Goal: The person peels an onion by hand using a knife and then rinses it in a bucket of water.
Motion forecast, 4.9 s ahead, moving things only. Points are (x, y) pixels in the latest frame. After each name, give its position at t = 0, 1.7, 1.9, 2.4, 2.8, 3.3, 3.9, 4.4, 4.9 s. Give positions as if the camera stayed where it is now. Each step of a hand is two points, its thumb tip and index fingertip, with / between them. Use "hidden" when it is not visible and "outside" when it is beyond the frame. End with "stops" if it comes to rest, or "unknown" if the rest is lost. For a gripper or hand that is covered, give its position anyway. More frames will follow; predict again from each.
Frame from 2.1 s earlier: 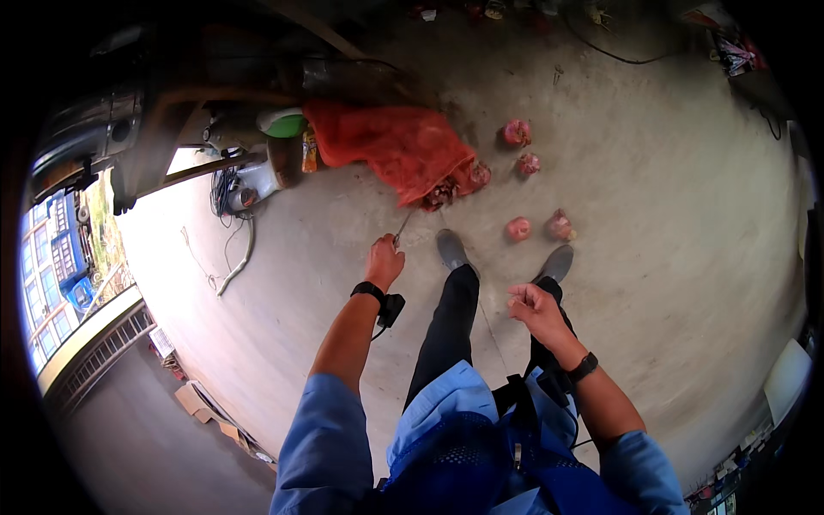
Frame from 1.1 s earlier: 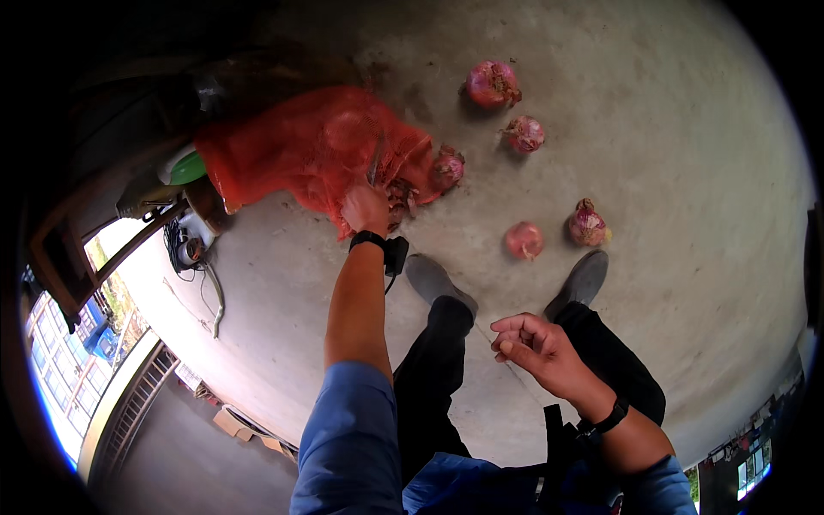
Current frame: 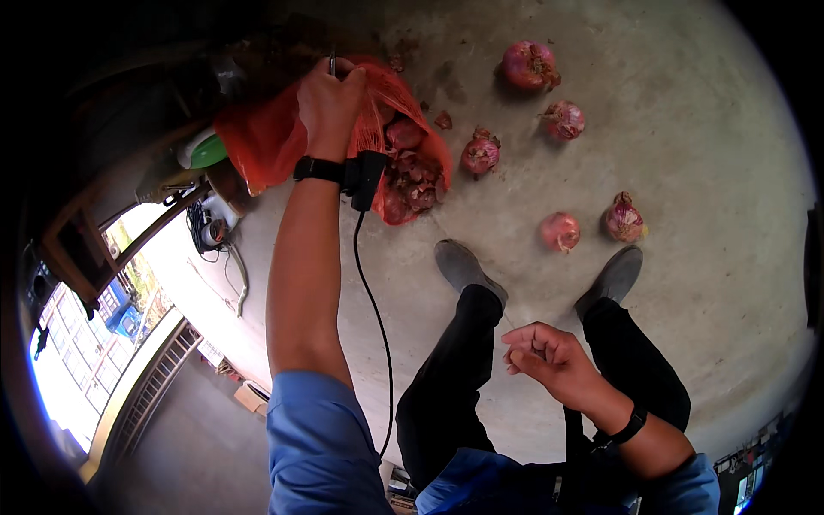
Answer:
kitchen knife: (332, 66) (404, 151) (411, 168) (420, 212) (324, 342) hidden hidden hidden hidden
large red onion: (403, 134) (422, 153) (458, 191) (513, 272) (560, 407) outside hidden hidden hidden
left hand: (358, 71)/(347, 71) (436, 154)/(427, 148) (435, 186)/(447, 183) (484, 288)/(500, 239) (482, 441)/(500, 391) unknown
right hand: (515, 355)/(505, 344) (503, 360)/(497, 349) (516, 335)/(514, 320) (545, 361)/(558, 291) outside/(629, 433) unknown

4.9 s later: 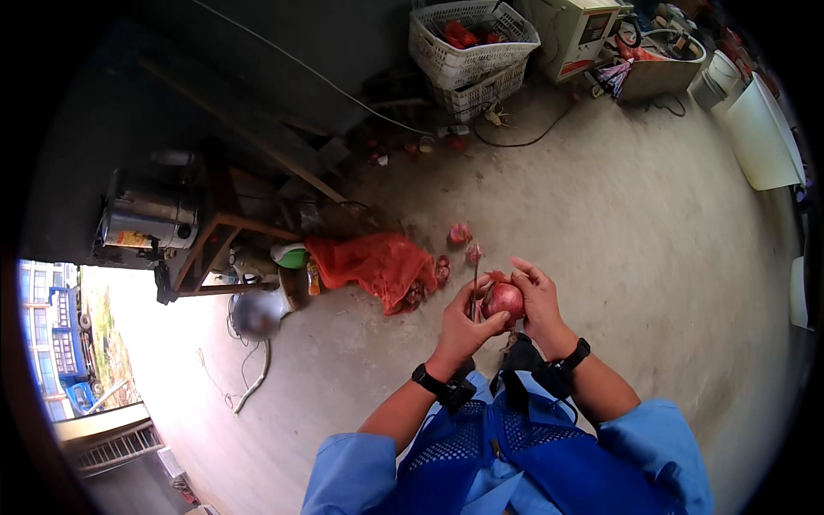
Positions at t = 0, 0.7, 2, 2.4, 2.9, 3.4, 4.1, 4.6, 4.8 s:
kitchen knife: (475, 288) (470, 294) (482, 307) (483, 290) (461, 309) (447, 313) (485, 288) (403, 286) (409, 322)
large red onion: (502, 303) (511, 295) (491, 306) (484, 308) (500, 305) (498, 317) (509, 328) (541, 283) (535, 289)
left hand: (507, 315)/(490, 277) (473, 308)/(474, 286) (455, 321)/(458, 311) (460, 315)/(462, 298) (440, 328)/(445, 313) (486, 343)/(477, 295) (479, 320)/(485, 307) (412, 300)/(435, 302) (417, 323)/(430, 329)
right hand: (517, 267)/(505, 266) (506, 314)/(499, 267) (476, 329)/(488, 279) (472, 334)/(484, 286) (484, 335)/(497, 275) (486, 354)/(495, 289) (500, 363)/(500, 303) (530, 313)/(536, 257) (521, 316)/(532, 265)

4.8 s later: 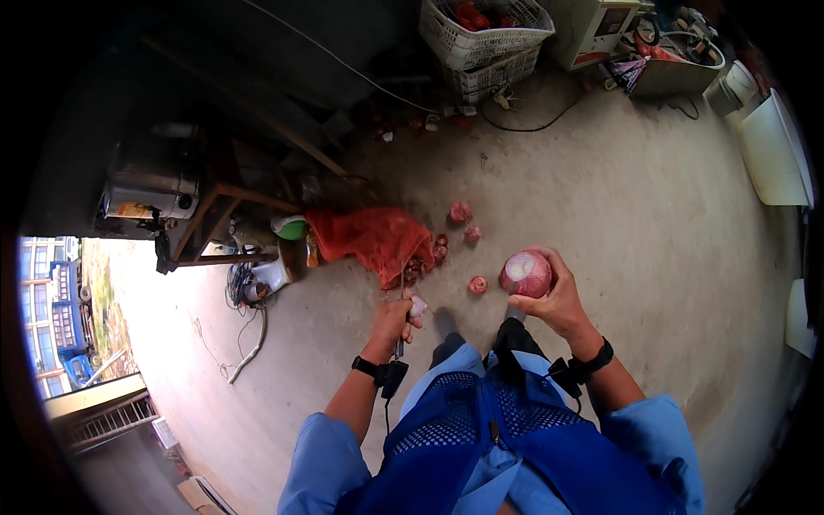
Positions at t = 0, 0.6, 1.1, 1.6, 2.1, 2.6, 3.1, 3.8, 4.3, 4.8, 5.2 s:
kitchen knife: (402, 299) (447, 243) (410, 221) (474, 263) (412, 235) (482, 277) (481, 285) (479, 278) (433, 231) (452, 250) (456, 257)
large red onion: (527, 274) (514, 254) (516, 265) (498, 276) (497, 280) (506, 266) (509, 268) (508, 276) (520, 267) (491, 270) (493, 271)
left hand: (409, 300)/(422, 307) (473, 270)/(477, 261) (453, 244)/(455, 235) (494, 303)/(478, 246) (451, 254)/(443, 244) (475, 297)/(471, 291) (474, 304)/(470, 298) (472, 280)/(473, 270) (428, 257)/(424, 251) (475, 272)/(488, 261) (482, 289)/(478, 270)
right hand: (510, 300)/(526, 250) (502, 280)/(510, 229) (513, 285)/(507, 239) (487, 287)/(489, 248) (496, 285)/(490, 254) (498, 274)/(503, 245) (484, 289)/(513, 240) (509, 284)/(507, 253) (533, 273)/(511, 243) (477, 303)/(494, 238) (489, 301)/(490, 244)

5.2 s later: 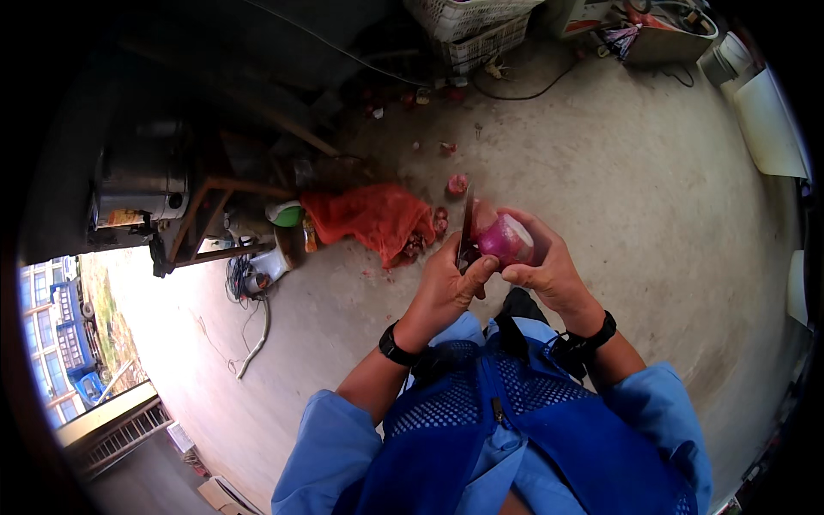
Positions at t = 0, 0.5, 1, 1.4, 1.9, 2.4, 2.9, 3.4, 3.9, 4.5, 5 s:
kitchen knife: (466, 228) (474, 260) (487, 269) (502, 265) (496, 276) (497, 266) (492, 253) (459, 230) (476, 224) (440, 222) (433, 227)
large red onion: (506, 241) (507, 241) (504, 252) (516, 250) (510, 254) (508, 252) (504, 249) (501, 250) (499, 257) (502, 257) (506, 260)
left hand: (498, 260)/(489, 241) (466, 290)/(465, 294) (479, 298)/(472, 296) (494, 291)/(485, 291) (492, 290)/(490, 282) (489, 289)/(488, 280) (495, 282)/(497, 283) (479, 266)/(477, 235) (480, 268)/(477, 245) (467, 249)/(473, 241) (468, 262)/(474, 249)
right hand: (505, 272)/(500, 213) (500, 273)/(504, 213) (496, 286)/(503, 222) (506, 286)/(518, 221) (506, 283)/(505, 224) (504, 281)/(507, 223) (507, 264)/(500, 224) (496, 273)/(498, 228) (492, 281)/(496, 236) stops

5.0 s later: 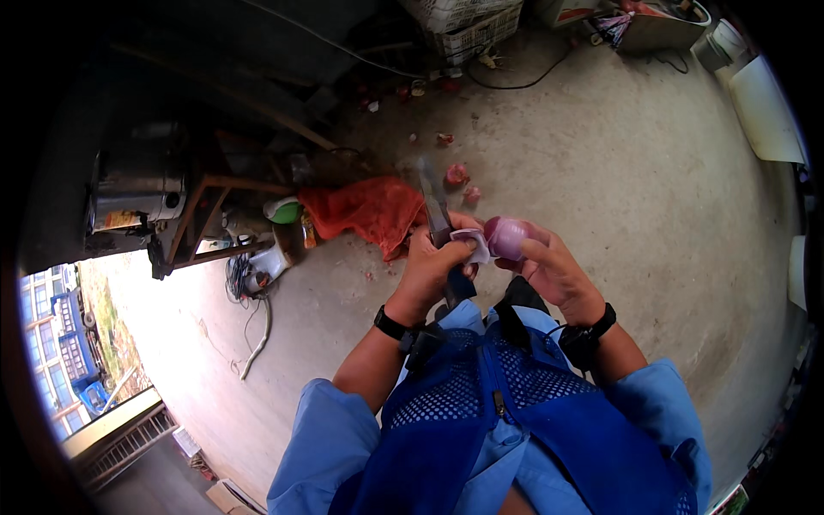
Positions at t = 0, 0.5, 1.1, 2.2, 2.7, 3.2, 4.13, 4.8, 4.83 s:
kitchen knife: (435, 209) (452, 213) (471, 219) (438, 218) (441, 214) (440, 209) (448, 211) (455, 214) (455, 213)
large red onion: (511, 241) (511, 246) (520, 246) (512, 217) (507, 226) (507, 225) (505, 229) stops
purple onion peel: (471, 245) (470, 240) (485, 243) (479, 236) (467, 237) (461, 225) (468, 230) stops
left hand: (473, 243)/(478, 230) (484, 251)/(483, 225) (495, 254)/(497, 232) (484, 235)/(480, 214) (481, 241)/(471, 210) (475, 231)/(471, 208) (476, 239)/(473, 212) (481, 242)/(478, 216) (481, 242)/(479, 217)
right hand: (524, 246)/(499, 222) (521, 259)/(494, 225) (531, 258)/(501, 230) (519, 216)/(496, 198) (513, 226)/(497, 202) (503, 236)/(502, 199) (504, 234)/(506, 208) (503, 237)/(511, 212) (503, 237)/(512, 212)

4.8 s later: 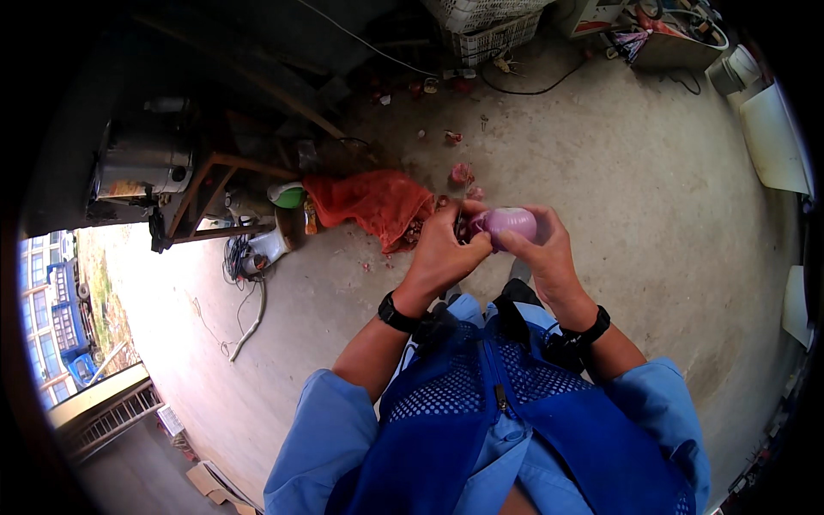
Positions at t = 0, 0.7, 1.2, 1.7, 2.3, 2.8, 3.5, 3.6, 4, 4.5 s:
kitchen knife: (461, 206) (465, 205) (460, 211) (464, 209) (465, 210) (478, 198) (450, 213) (451, 213) (468, 212) (447, 218)
large red onion: (511, 228) (516, 225) (513, 226) (514, 232) (518, 230) (518, 230) (519, 235) (516, 234) (522, 235) (527, 237)
purple onion peel: (476, 228) (480, 225) (474, 235) (480, 245) (476, 244) (477, 237) (478, 244) stops
left hand: (484, 236)/(484, 211) (490, 236)/(490, 210) (485, 237)/(485, 228) (481, 238)/(478, 237) (491, 241)/(485, 234) (489, 236)/(484, 236) (487, 228)/(486, 225) (489, 229)/(486, 224) (490, 242)/(488, 235) (484, 242)/(479, 235)
right hand: (506, 232)/(516, 210) (512, 223)/(520, 211) (505, 229)/(523, 210) (512, 236)/(519, 214) (517, 235)/(523, 213) (514, 237)/(527, 210) (536, 234)/(515, 216) (533, 235)/(515, 215) (520, 239)/(509, 216) (521, 241)/(518, 217)

